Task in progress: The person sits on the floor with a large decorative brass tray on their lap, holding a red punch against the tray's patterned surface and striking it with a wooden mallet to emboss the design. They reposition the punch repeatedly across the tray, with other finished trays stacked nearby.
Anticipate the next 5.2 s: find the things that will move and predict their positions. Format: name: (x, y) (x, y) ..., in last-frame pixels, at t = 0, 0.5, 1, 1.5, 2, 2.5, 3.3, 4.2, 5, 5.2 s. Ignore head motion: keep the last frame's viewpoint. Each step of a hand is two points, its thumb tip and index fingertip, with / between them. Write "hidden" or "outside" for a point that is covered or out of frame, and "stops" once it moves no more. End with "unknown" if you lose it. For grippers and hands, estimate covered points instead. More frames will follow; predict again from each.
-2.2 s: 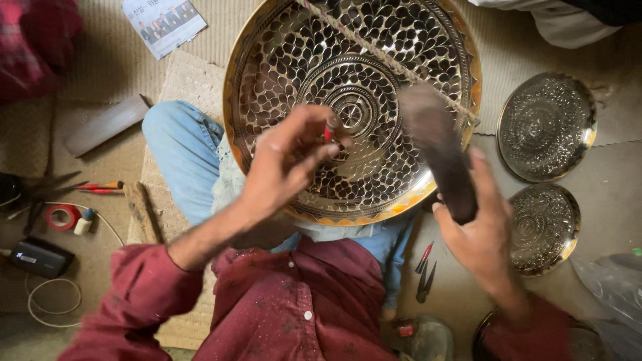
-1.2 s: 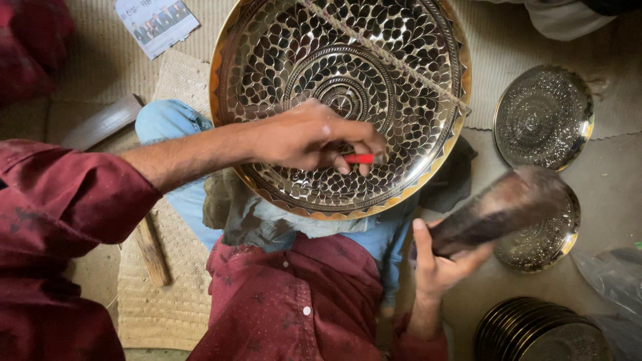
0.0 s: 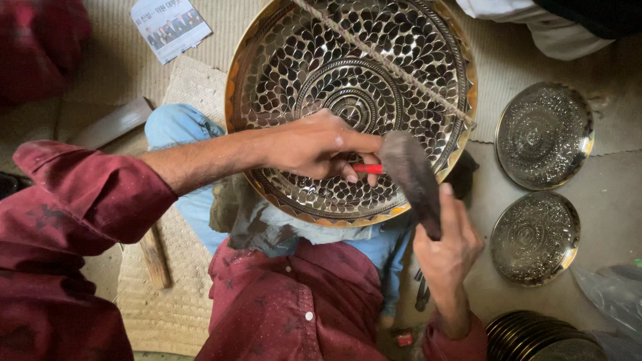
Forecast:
red-handled metal punch: (367, 168) (370, 167) (369, 167) (369, 161) (358, 163) (359, 163) (358, 163) (358, 162) (359, 155) (360, 157)
dark wooden mallet: (414, 180) (461, 179) (439, 175) (423, 171) (452, 184) (432, 173) (412, 174) (463, 172) (441, 170) (472, 171)
left hand: (355, 171)/(392, 159) (349, 167)/(393, 156) (343, 162)/(391, 156) (353, 164)/(388, 150) (332, 162)/(375, 152) (338, 164)/(369, 156) (335, 166)/(373, 153) (329, 163)/(378, 149) (340, 164)/(379, 144) (344, 163)/(377, 147)
right hand: (419, 219)/(463, 185) (417, 217)/(471, 177) (426, 214)/(461, 177) (423, 218)/(466, 183) (433, 213)/(480, 196) (417, 216)/(448, 188) (420, 216)/(450, 189) (422, 210)/(477, 168) (430, 208)/(464, 177) (429, 210)/(458, 170)

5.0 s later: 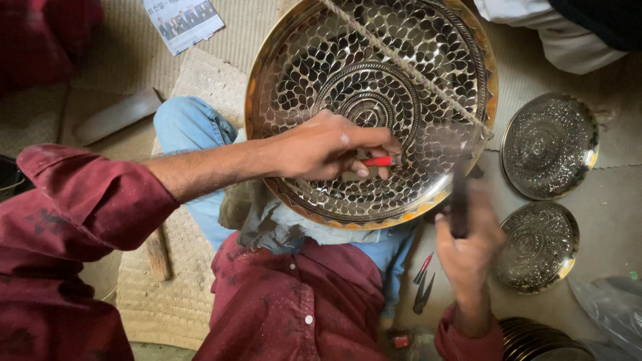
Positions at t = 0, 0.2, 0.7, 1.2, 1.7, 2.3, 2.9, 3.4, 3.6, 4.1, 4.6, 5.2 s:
red-handled metal punch: (377, 161) (378, 163) (355, 148) (368, 175) (371, 214) (367, 225) (367, 223) (366, 221) (366, 221) (368, 220) (383, 196) (374, 202)
dark wooden mallet: (454, 178) (485, 182) (473, 239) (495, 244) (486, 262) (477, 287) (441, 260) (408, 245) (409, 246) (440, 253) (446, 249) (460, 238)
left hand: (357, 169)/(398, 152) (361, 168)/(396, 155) (350, 163)/(367, 133) (359, 189)/(382, 161) (360, 224)/(399, 213) (354, 235)/(399, 229) (348, 233)/(394, 229) (351, 230)/(398, 229) (351, 231)/(398, 226) (354, 230)/(399, 224) (360, 203)/(406, 198) (353, 201)/(396, 195)
right hand: (440, 216)/(478, 187) (439, 217)/(472, 181) (409, 223)/(457, 215) (421, 245)/(463, 230) (412, 257)/(431, 257) (416, 274)/(458, 275) (403, 267)/(432, 260) (406, 271)/(434, 258) (411, 273)/(439, 259) (419, 270)/(441, 248) (402, 262)/(431, 256) (409, 256)/(448, 243)

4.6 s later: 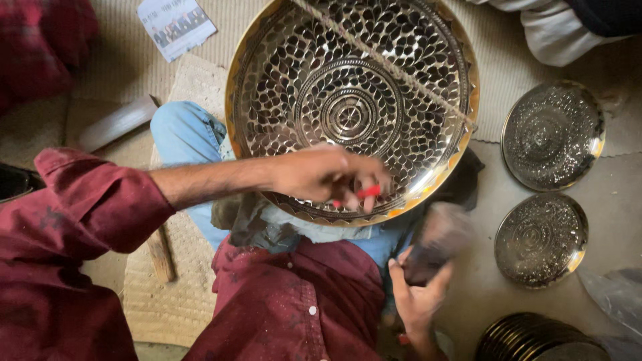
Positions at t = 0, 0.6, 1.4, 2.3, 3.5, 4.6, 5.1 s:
red-handled metal punch: (366, 193) (358, 199) (359, 201) (358, 200) (360, 192) (354, 185) (356, 190)
dark wooden mallet: (437, 244) (452, 233) (450, 221) (412, 214) (489, 223) (489, 219) (413, 201)
left hand: (344, 200)/(389, 194) (338, 198)/(380, 191) (331, 199)/(378, 190) (324, 199)/(375, 195) (340, 199)/(375, 186) (327, 188)/(369, 170) (332, 188)/(370, 175)
right hand: (394, 258)/(422, 251) (402, 252)/(440, 238) (407, 252)/(429, 228) (408, 251)/(435, 223) (417, 240)/(443, 222) (428, 238)/(467, 221) (430, 246)/(455, 207)

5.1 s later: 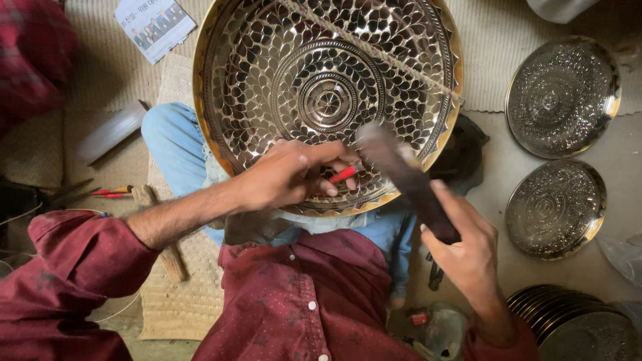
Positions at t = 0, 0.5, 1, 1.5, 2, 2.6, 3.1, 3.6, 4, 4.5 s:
red-handled metal punch: (343, 174) (341, 169) (340, 164) (341, 172) (342, 173) (340, 172) (340, 171) (335, 155) (334, 160) (337, 164)
dark wooden mallet: (406, 180) (405, 182) (430, 167) (402, 174) (445, 160) (445, 156) (399, 173) (441, 156) (526, 151) (453, 136)
left hand: (319, 175)/(356, 158) (323, 170)/(350, 159) (321, 172)/(353, 150) (318, 178)/(354, 163) (313, 181)/(352, 158) (326, 180)/(354, 155) (317, 180)/(353, 152) (325, 166)/(349, 143) (317, 169)/(344, 145) (309, 175)/(344, 154)
right hand: (427, 225)/(449, 183) (423, 226)/(443, 180) (425, 207)/(462, 170) (428, 213)/(448, 181) (423, 214)/(442, 169) (423, 211)/(442, 163) (426, 207)/(442, 163) (435, 198)/(467, 157) (437, 191)/(503, 158) (428, 198)/(443, 162)

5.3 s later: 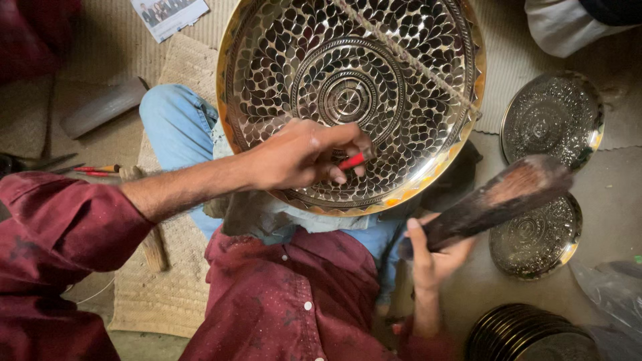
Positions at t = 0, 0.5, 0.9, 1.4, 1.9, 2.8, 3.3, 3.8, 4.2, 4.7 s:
dark wooden mallet: (488, 205) (539, 220) (411, 171) (446, 173) (414, 171) (458, 167) (413, 164) (458, 205) (529, 254) (413, 179)
left hand: (338, 165)/(365, 146) (336, 169)/(379, 154) (329, 171)/(375, 156) (332, 172)/(378, 154) (330, 174)/(378, 156) (336, 174)/(378, 151) (339, 159)/(368, 140) (341, 165)/(380, 154) (346, 166)/(383, 159) (337, 171)/(380, 160)
right hand: (414, 223)/(454, 211) (448, 222)/(536, 215) (421, 213)/(450, 175) (415, 216)/(462, 171) (425, 211)/(453, 172) (429, 210)/(464, 164) (429, 214)/(450, 174) (400, 221)/(450, 210) (424, 226)/(469, 225) (413, 219)/(453, 188)

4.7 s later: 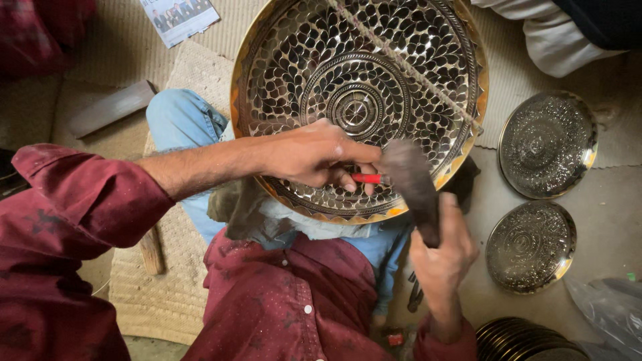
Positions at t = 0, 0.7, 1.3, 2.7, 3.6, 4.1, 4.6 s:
dark wooden mallet: (414, 190) (447, 193) (466, 191) (522, 318) (479, 220) (416, 203) (480, 222)
left hand: (342, 180)/(385, 170) (335, 174)/(388, 170) (336, 175)/(391, 168) (358, 183)/(396, 187) (352, 182)/(400, 191) (348, 176)/(402, 188) (347, 176)/(401, 188)
right hand: (414, 228)/(453, 199) (418, 224)/(467, 191) (424, 224)/(457, 192) (429, 254)/(468, 261) (412, 233)/(438, 215) (414, 232)/(444, 216) (421, 228)/(447, 217)

